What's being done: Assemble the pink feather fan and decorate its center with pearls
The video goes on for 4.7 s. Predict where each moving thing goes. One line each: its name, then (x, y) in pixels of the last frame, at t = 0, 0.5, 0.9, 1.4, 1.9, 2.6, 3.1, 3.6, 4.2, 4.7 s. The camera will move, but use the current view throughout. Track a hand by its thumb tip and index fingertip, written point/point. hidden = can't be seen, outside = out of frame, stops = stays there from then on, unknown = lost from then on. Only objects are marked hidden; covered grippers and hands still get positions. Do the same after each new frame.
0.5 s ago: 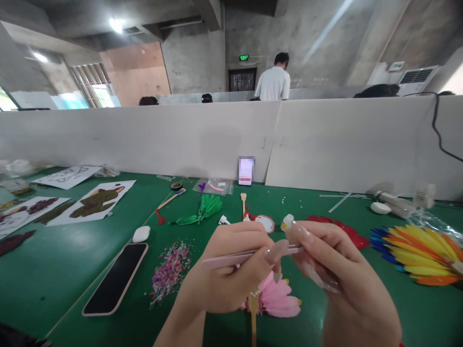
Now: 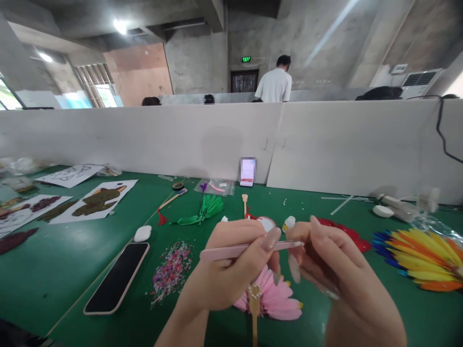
pink tweezers: (251, 250) (250, 242) (260, 236) (263, 234) (250, 254) (274, 291) (264, 270) (249, 256) outside outside
left hand: (275, 235)/(273, 279) (273, 226)/(272, 279) (273, 217)/(272, 270) (272, 218)/(265, 266) (269, 238)/(277, 282) (279, 262)/(291, 270) (285, 251)/(286, 278) (271, 234)/(278, 280) outside outside
right hand: (304, 224)/(299, 267) (297, 226)/(296, 254) (306, 226)/(303, 259) (306, 227)/(301, 256) (312, 218)/(309, 254) (308, 221)/(308, 255) (306, 223)/(304, 254) (325, 238)/(316, 255) outside outside

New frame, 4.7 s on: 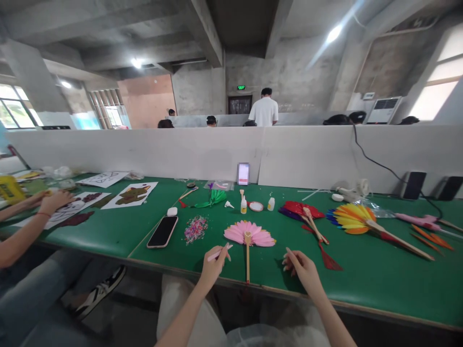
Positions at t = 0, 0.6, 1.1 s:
pink tweezers: (220, 253) (235, 261) (245, 263)
left hand: (228, 246)/(227, 261) (243, 258)/(240, 270) (253, 262)/(247, 269)
right hand: (287, 250)/(286, 259) (255, 244)/(254, 255) (255, 245)/(255, 260)

